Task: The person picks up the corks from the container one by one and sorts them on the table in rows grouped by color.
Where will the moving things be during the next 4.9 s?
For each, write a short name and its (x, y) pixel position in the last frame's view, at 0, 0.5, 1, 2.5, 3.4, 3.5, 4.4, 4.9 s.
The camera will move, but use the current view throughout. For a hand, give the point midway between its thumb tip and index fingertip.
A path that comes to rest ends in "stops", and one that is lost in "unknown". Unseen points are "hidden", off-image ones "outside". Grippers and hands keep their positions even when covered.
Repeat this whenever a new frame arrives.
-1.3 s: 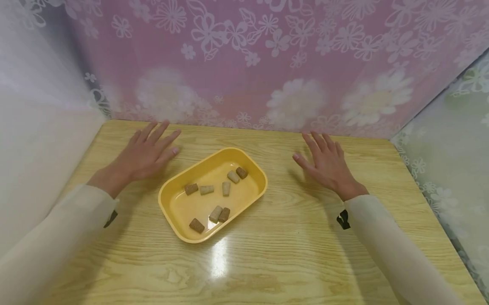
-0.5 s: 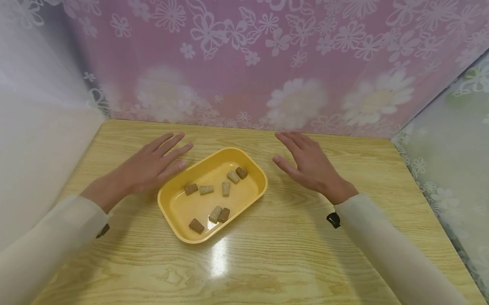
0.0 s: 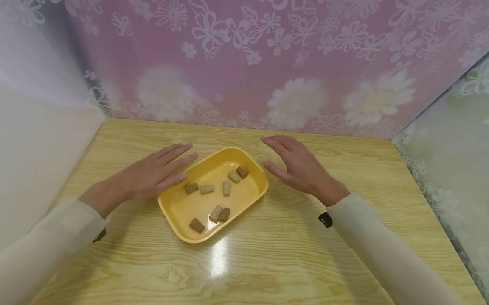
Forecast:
dark brown cork: (224, 215) (224, 215) (224, 215) (224, 212) (226, 198) (228, 194) (262, 166) (276, 165)
left hand: (197, 166) (200, 175) (200, 178) unknown
right hand: (267, 152) (254, 162) (241, 178) (231, 214) (232, 198) (234, 194) (268, 166) (283, 165)

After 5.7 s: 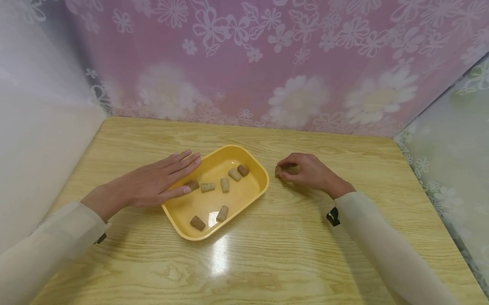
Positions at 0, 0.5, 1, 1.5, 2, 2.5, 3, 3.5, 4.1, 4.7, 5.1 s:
right hand: (285, 171) (285, 172) (285, 171) (284, 171) (282, 163) (267, 161) (251, 163) (248, 168) (247, 172) stops

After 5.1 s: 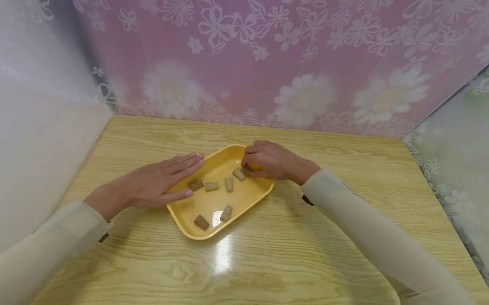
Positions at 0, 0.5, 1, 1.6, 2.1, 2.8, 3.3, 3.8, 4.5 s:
dark brown cork: (247, 170) (249, 164) (268, 157) (288, 160) (294, 164) (296, 171) stops
right hand: (251, 172) (255, 167) (273, 159) (294, 161) (300, 164) (301, 171) stops

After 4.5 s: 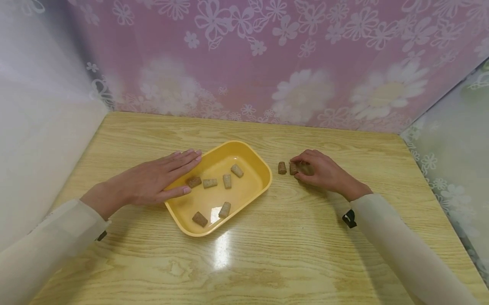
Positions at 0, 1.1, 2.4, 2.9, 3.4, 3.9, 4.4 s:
dark brown cork: (199, 219) (199, 219) (199, 219) (199, 219) (198, 219) (198, 213) (204, 202)
right hand: (298, 169) (263, 175) (214, 204) (208, 210) (207, 217) (203, 213) (208, 202)

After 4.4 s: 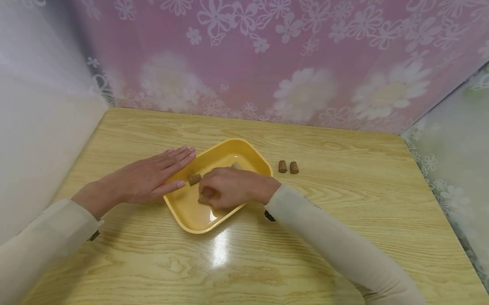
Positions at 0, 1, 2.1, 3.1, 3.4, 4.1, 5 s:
dark brown cork: (205, 200) (202, 200) (214, 188) (272, 163) (287, 160) (305, 161) (306, 168)
right hand: (209, 199) (212, 200) (222, 187) (279, 165) (293, 161) (312, 163) (312, 168)

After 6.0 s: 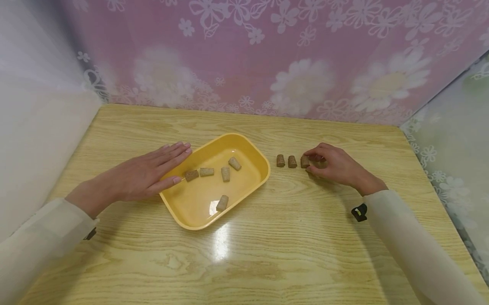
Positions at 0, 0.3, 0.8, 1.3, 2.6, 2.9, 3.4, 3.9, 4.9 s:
dark brown cork: (192, 175) (192, 175) (192, 175) (192, 175) (192, 175) (192, 175) (192, 175) (193, 179) (199, 185)
right hand: (310, 162) (313, 158) (301, 154) (278, 155) (218, 171) (210, 175) (197, 180) (197, 183) (203, 186)

